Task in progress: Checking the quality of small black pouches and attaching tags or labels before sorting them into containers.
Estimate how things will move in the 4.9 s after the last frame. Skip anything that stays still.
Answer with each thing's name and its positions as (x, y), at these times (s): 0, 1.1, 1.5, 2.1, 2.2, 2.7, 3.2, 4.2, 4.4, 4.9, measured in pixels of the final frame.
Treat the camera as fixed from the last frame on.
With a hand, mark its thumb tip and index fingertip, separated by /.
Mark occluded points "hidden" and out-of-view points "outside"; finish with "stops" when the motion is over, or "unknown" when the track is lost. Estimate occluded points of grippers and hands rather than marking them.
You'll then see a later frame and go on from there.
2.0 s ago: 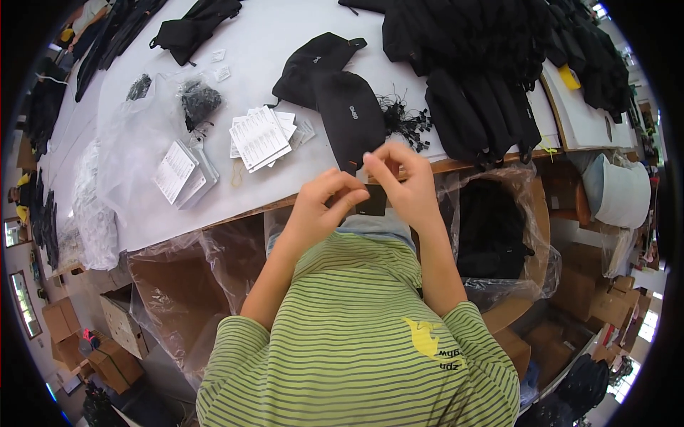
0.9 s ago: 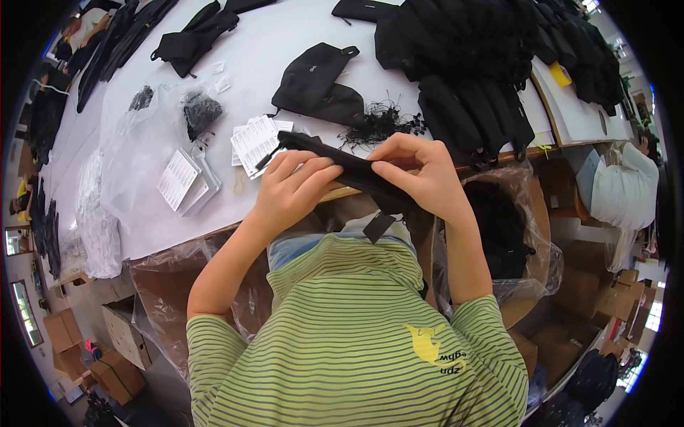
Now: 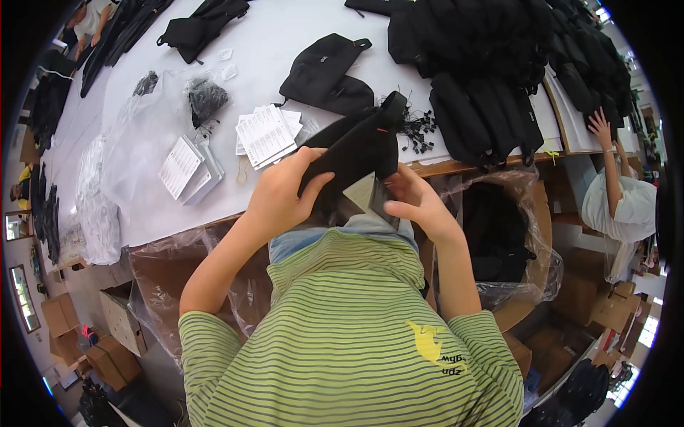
black zip pouch: (347, 152) (345, 241) (359, 212) (358, 226) (357, 227) (369, 188) (319, 152) (352, 174) (357, 178) (310, 167)
black and white hang tag: (371, 196) (383, 160) (360, 182) hidden hidden hidden hidden hidden hidden hidden
small white sachet: (309, 127) (309, 127) (309, 127) (331, 149) (335, 153) (360, 179) hidden hidden hidden hidden
left hand: (326, 175)/(322, 155) (325, 256)/(318, 244) (341, 224)/(338, 209) (314, 137)/(312, 119) (315, 139)/(313, 121) (357, 178)/(357, 167) (312, 161)/(326, 149) (355, 181)/(355, 164) (360, 181)/(360, 167) (291, 144)/(308, 139)
right hand: (392, 200)/(383, 157) (396, 154)/(390, 176) (375, 192)/(387, 201) (375, 241)/(384, 224) (378, 238)/(388, 222) (381, 201)/(388, 191) (357, 192)/(368, 173) (398, 140)/(398, 128) (401, 138)/(403, 129) (377, 216)/(367, 205)

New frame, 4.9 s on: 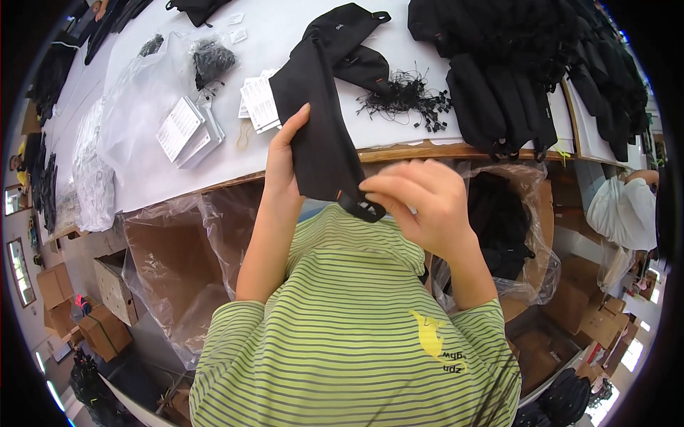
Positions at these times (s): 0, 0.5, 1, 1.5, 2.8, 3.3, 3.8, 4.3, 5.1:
black zip pouch: (318, 128) (364, 138) (377, 163) (540, 107) (545, 115) stops
black and white hang tag: hidden hidden hidden (267, 100) (294, 95) (340, 126) (348, 130) (350, 133) (376, 162)
black tag string: hidden hidden hidden hidden (430, 59) (473, 14) (397, 106) (378, 119) (387, 133)
left hand: (298, 108)/(318, 104) (316, 139)/(279, 97) (319, 146)/(321, 136) (258, 93)/(242, 74) (314, 102)/(299, 88) (353, 118)/(345, 113) (357, 128)/(349, 118) (356, 139)/(354, 122) (382, 117)/(381, 118)
right hand: (386, 190)/(377, 175) (406, 157)/(397, 141) (423, 154)/(426, 147) (547, 125)/(553, 119) (449, 24)/(446, 28) (473, 23)/(475, 19) (407, 96)/(411, 97) (377, 125)/(383, 123) (393, 151)/(393, 157)

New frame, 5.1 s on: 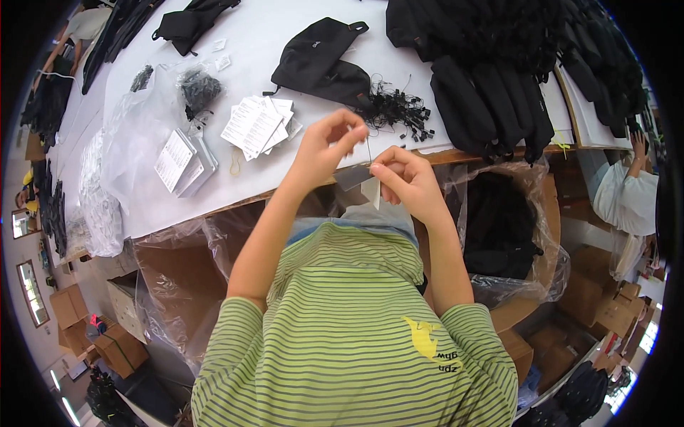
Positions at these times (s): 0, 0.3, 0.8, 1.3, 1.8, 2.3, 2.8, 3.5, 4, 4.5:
black zip pouch: (340, 85) (341, 80) (325, 116) (318, 127) (318, 127) (318, 127) (325, 115) (319, 158) (315, 138) (291, 154)
black and white hang tag: (359, 180) (391, 189) (372, 178) (349, 165) (345, 157) (357, 179) (367, 197) (387, 223) (368, 203) (386, 276)
black tag string: (369, 149) (386, 156) (347, 154) (341, 152) (347, 171) (340, 176) hidden hidden (371, 174) (367, 214)
left hand: (362, 133)/(362, 134) (357, 108)/(364, 97) (330, 156)/(328, 147) (305, 156)/(306, 150) (342, 175)/(340, 172) (347, 182)/(342, 181) (327, 157)/(324, 141) (307, 174)/(313, 154) (300, 160)/(288, 151) (275, 169)/(265, 159)
right hand: (375, 168)/(376, 173) (391, 166)/(389, 169) (350, 155)/(351, 151) (379, 153)/(381, 149) (355, 160)/(361, 149) (346, 167)/(354, 158) (351, 116)/(353, 108) (357, 163)/(355, 151) (356, 204)/(363, 149) (398, 248)/(389, 254)

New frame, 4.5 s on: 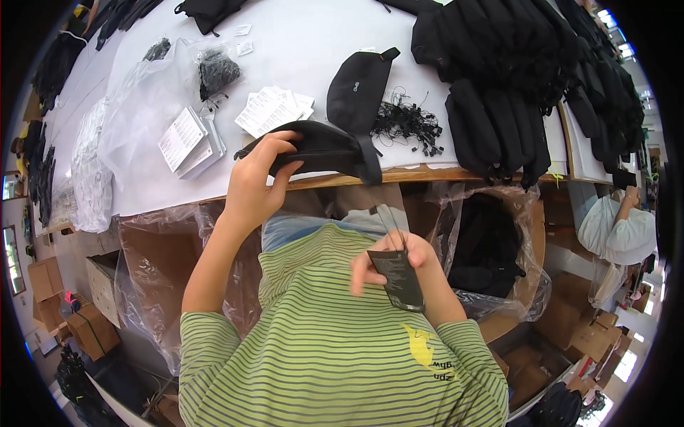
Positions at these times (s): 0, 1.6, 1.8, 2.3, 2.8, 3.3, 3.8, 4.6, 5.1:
black zip pouch: (315, 149) (344, 221) (344, 219) (370, 266) (348, 262) (392, 163) (358, 130) (376, 184) (318, 147)
black and white hang tag: (398, 278) (427, 135) (440, 133) hidden hidden hidden hidden hidden hidden
black tag string: (385, 217) (412, 164) (415, 171) hidden hidden hidden hidden hidden hidden
small white sachet: (245, 48) (245, 48) (245, 48) (245, 48) (245, 48) (292, 32) hidden hidden hidden
left hand: (294, 162)/(287, 151) (324, 238)/(317, 223) (323, 235)/(317, 220) (353, 261)/(355, 244) (286, 67)/(288, 59) (288, 36)/(283, 33) (332, 140)/(314, 105) (381, 188)/(377, 160) (314, 133)/(321, 123)
right hand: (413, 252)/(401, 257) (439, 131)/(427, 159) (444, 130)/(433, 154) (373, 255)/(376, 249) (379, 284)/(408, 265) (415, 207)/(423, 198) (388, 181)/(398, 172) (431, 127)/(426, 107) (362, 221)/(370, 216)

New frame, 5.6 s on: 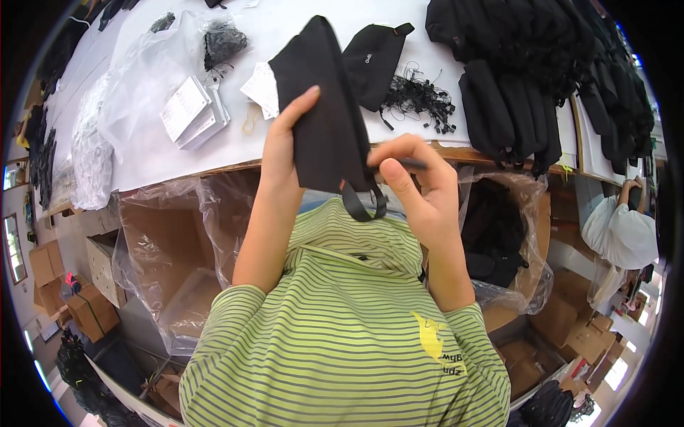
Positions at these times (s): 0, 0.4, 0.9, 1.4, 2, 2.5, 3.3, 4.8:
black zip pouch: (323, 115) (279, 109) (272, 97) (367, 122) (371, 157) (368, 154) (570, 127) (561, 125)
left hand: (308, 93)/(323, 89) (254, 91)/(272, 80) (254, 94)/(265, 82) (302, 125)/(266, 75) (319, 145)/(316, 130) (287, 191)/(283, 192) unknown
right hand: (372, 174)/(375, 165) (370, 176)/(368, 174) (369, 162)/(377, 141) (424, 142)/(421, 131) (417, 171)/(425, 138) (463, 166)/(470, 175) (566, 147)/(581, 153) (461, 33)/(461, 34)

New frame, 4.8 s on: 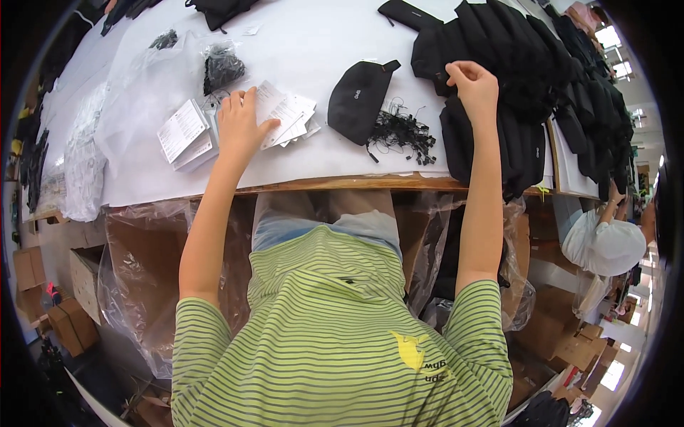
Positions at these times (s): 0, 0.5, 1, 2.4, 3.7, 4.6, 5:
black and white hang tag: (267, 105) (267, 102) (287, 115) (332, 171) (329, 185) (339, 198) (340, 217)
black tag string: hidden hidden hidden (414, 117) (376, 166) (363, 221) (366, 211)
left hand: (274, 122)/(251, 90) (264, 113)/(258, 103) (299, 118)/(278, 105) (354, 183)/(331, 157) (341, 178)/(333, 163) (343, 201)/(349, 187) (343, 218)/(357, 206)
right hand: (445, 70)/(445, 71) (416, 108)/(423, 105) (437, 76)/(436, 81) (420, 108)/(427, 110) (374, 168)/(354, 189) (357, 195)/(361, 195) (362, 216)/(370, 210)

